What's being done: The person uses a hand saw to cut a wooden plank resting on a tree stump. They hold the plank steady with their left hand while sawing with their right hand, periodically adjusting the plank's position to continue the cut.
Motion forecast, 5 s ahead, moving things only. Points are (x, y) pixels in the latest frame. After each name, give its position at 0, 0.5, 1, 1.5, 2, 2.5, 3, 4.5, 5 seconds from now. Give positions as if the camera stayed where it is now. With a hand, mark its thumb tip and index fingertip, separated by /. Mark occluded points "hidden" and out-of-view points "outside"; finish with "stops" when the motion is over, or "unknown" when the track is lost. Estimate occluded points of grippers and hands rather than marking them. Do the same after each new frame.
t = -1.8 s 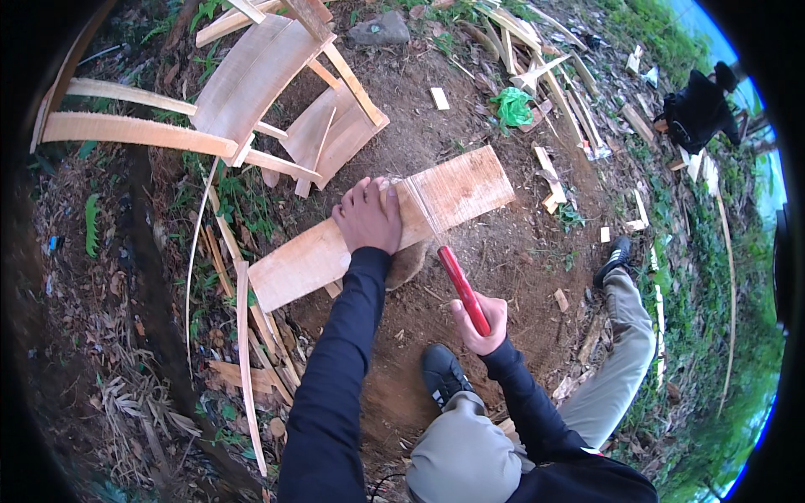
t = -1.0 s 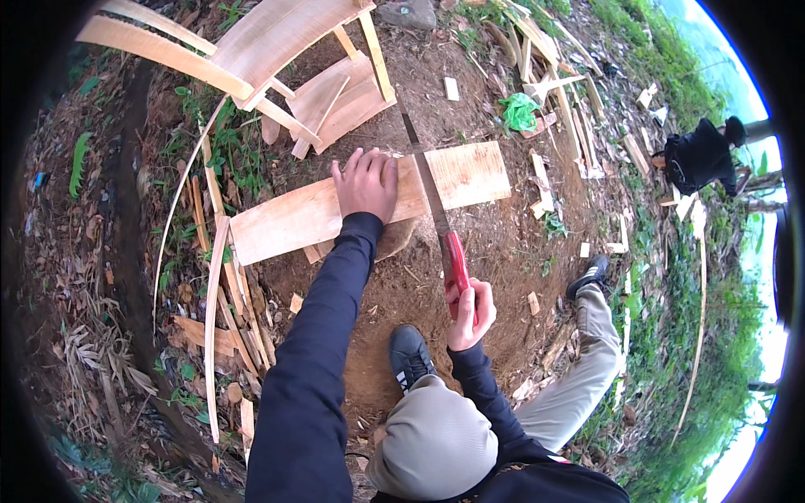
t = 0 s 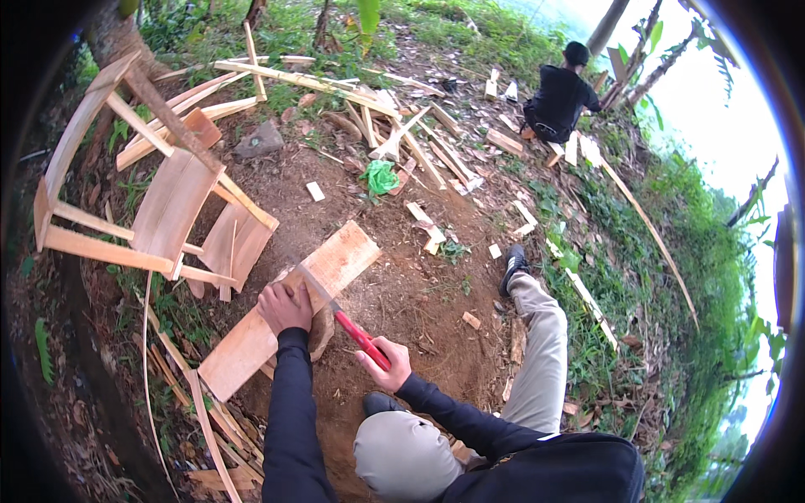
red-handled hand saw: (336, 311) (344, 305) (354, 318) (365, 321) (343, 304) (346, 306) (374, 328) (334, 298) (339, 317)
right hand: (359, 353)/(366, 350) (364, 343)/(375, 344) (386, 345)/(390, 355) (395, 350)/(399, 360) (376, 339)/(383, 353) (384, 335)/(392, 352) (402, 352)/(410, 368) (366, 329)/(371, 340) (376, 348)/(374, 351)

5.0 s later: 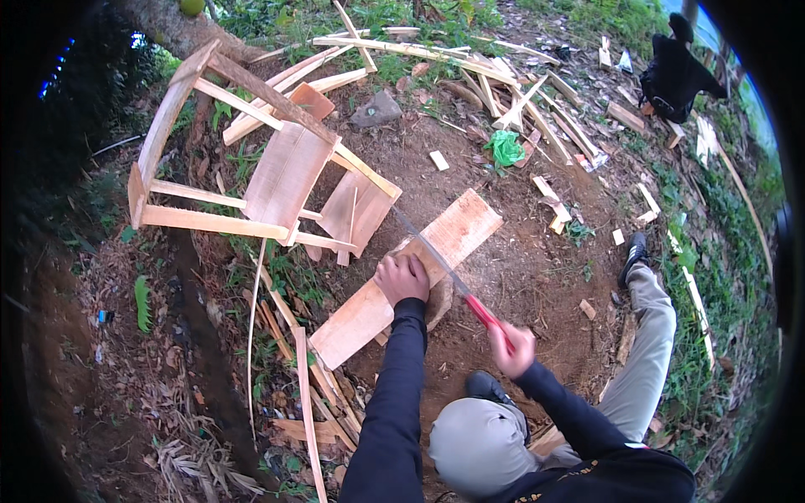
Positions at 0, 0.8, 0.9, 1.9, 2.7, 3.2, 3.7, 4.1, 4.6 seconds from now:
red-handled hand saw: (463, 289) (461, 279) (492, 315) (460, 260) (453, 259) (474, 289) (493, 303) (487, 305) (477, 285)
right hand: (495, 327)/(493, 329) (493, 317)/(491, 321) (515, 340)/(512, 345) (489, 292)/(495, 311) (487, 296)/(492, 314) (498, 316)/(498, 326) (512, 331)/(511, 346) (507, 338)/(505, 346) (504, 318)/(506, 334)

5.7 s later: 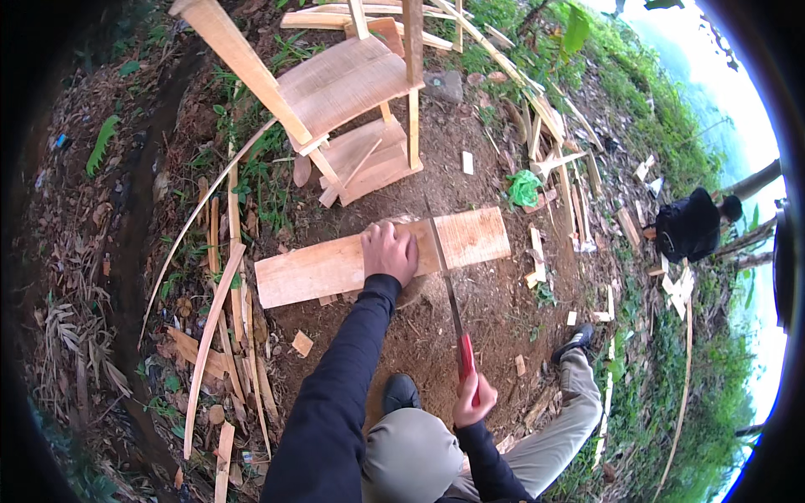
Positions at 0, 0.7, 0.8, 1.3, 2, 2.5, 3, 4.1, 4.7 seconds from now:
red-handled hand saw: (460, 329) (456, 312) (461, 331) (454, 274) (462, 332) (457, 310) (444, 277) (453, 320) (442, 275)
right hand: (471, 359)/(459, 371) (469, 349)/(458, 362) (473, 361)/(462, 372) (471, 324)/(461, 340) (473, 365)/(462, 361) (472, 347)/(462, 362) (458, 323)/(454, 344) (462, 356)/(457, 373) (452, 319)/(450, 338)

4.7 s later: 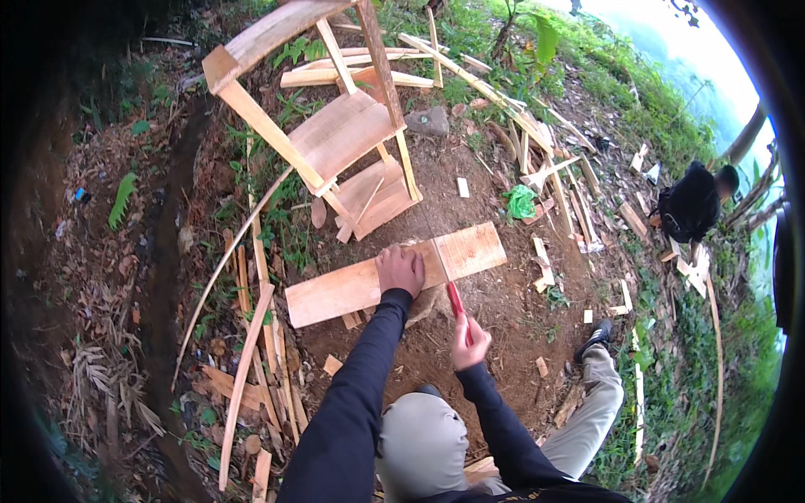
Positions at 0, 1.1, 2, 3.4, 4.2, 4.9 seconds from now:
red-handled hand saw: (450, 283) (454, 322) (578, 339) (566, 328) (592, 292) (542, 311)
left hand: (420, 255)/(411, 259) (418, 257)/(408, 261) (446, 293)/(444, 288) (443, 306)/(427, 266) (412, 289)/(392, 261) (367, 485)/(377, 470)
right hand: (464, 320)/(465, 339) (465, 363)/(465, 377) (578, 386)/(566, 398) (562, 376)/(558, 382) (592, 331)/(589, 338) (541, 344)/(550, 343)

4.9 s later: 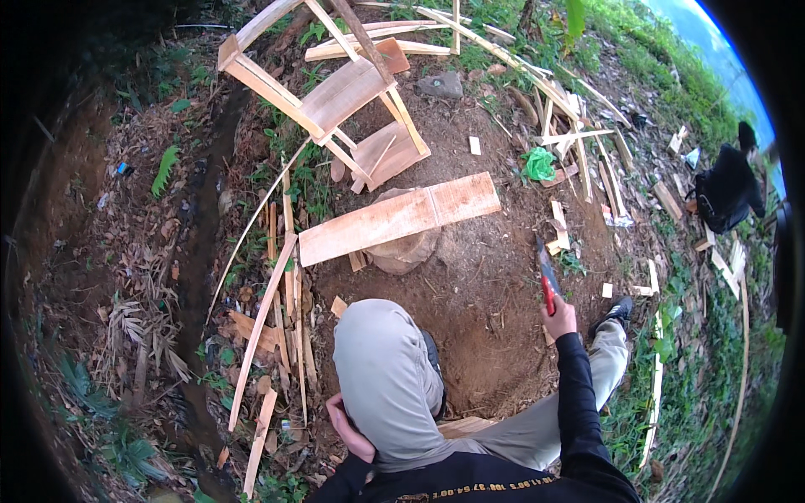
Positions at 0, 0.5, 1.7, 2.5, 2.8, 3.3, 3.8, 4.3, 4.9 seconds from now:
red-handled hand saw: (546, 270) (542, 290) (556, 289) (552, 294) (550, 297) (552, 296) (552, 295) (553, 291) (566, 290)
wide pale wooden plank: (402, 215) (402, 215) (402, 215) (397, 218) (393, 210) (366, 172) (373, 186) (387, 215) (393, 215)
left hand: (332, 409)/(348, 398) (346, 398)/(355, 395) (346, 279)/(372, 298) (362, 266)/(355, 240) (340, 237)/(343, 220) (332, 196)/(335, 187) (330, 212)/(343, 195) (330, 254)/(342, 241) (387, 246)/(368, 199)
right hand: (542, 305)/(552, 306) (530, 335)/(538, 324) (551, 335)/(558, 321) (546, 339)/(553, 324) (544, 341)/(551, 331) (545, 340)/(552, 330) (544, 339)/(551, 331) (544, 321)/(554, 322) (578, 322)/(572, 332)

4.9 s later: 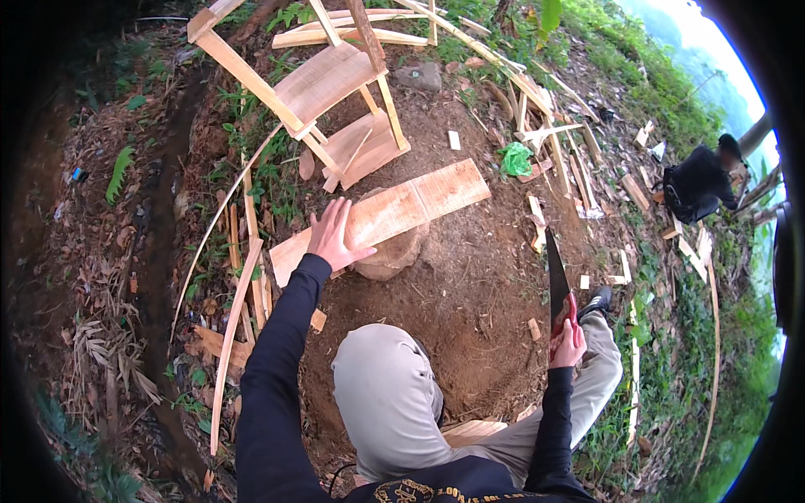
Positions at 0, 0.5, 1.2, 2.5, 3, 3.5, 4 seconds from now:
red-handled hand saw: (560, 289) (558, 244) (449, 246) (455, 244) (453, 249) stops
left hand: (374, 250)/(352, 198) (407, 236)/(388, 194) (410, 211)/(397, 186) (411, 213)/(394, 218) stops
right hand: (573, 320)/(568, 330) (559, 303)/(551, 315) (451, 290)/(458, 303) (473, 298)/(484, 288) (468, 298)/(474, 275) (461, 299)/(464, 278) (458, 296)/(466, 273)

